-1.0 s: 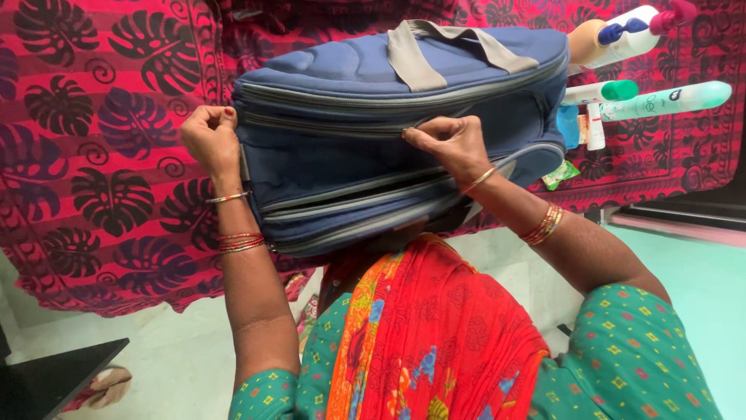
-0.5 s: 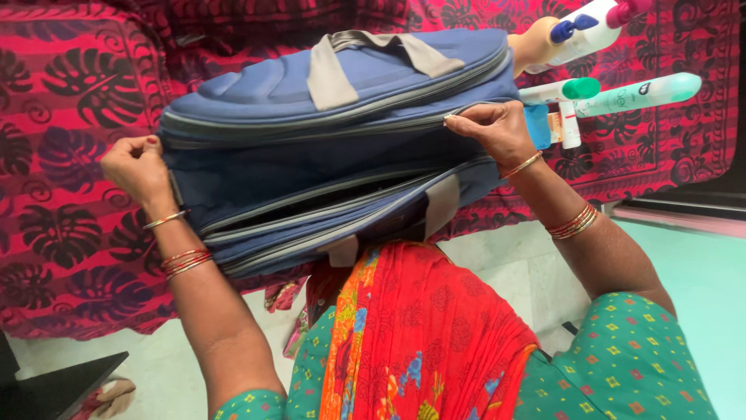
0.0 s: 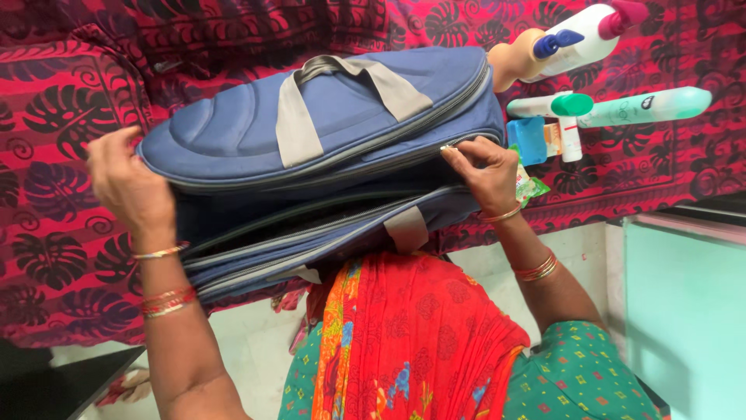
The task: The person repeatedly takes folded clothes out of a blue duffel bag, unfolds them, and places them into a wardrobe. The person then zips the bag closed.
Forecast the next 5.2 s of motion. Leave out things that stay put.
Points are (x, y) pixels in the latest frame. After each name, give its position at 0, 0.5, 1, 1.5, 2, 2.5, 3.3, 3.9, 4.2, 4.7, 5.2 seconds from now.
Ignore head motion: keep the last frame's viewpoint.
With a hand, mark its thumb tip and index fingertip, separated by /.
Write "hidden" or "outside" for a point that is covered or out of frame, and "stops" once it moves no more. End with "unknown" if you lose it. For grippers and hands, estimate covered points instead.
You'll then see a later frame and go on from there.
blue duffel bag: (326, 173) (348, 161) (350, 159) (355, 154) (357, 154) (356, 155) (360, 166) (353, 167) (363, 166) (354, 167) (352, 171)
left hand: (134, 162)/(135, 139) (429, 163)/(434, 134) (417, 160)/(424, 138) (418, 161)/(422, 139) (420, 154)/(417, 134) (420, 149)/(414, 133) (426, 147)/(419, 141) (408, 143)/(399, 141) (413, 148)/(407, 142) (412, 151)/(407, 144) (413, 157)/(405, 153)
right hand: (445, 151)/(455, 154) (436, 157)/(446, 151) (447, 152)/(442, 142) (452, 155)/(455, 137) (440, 149)/(437, 138) (444, 143)/(443, 132) (458, 143)/(464, 130) (447, 202)/(455, 176) (458, 151)/(468, 141) (454, 138)/(462, 126) (434, 151)/(439, 139)

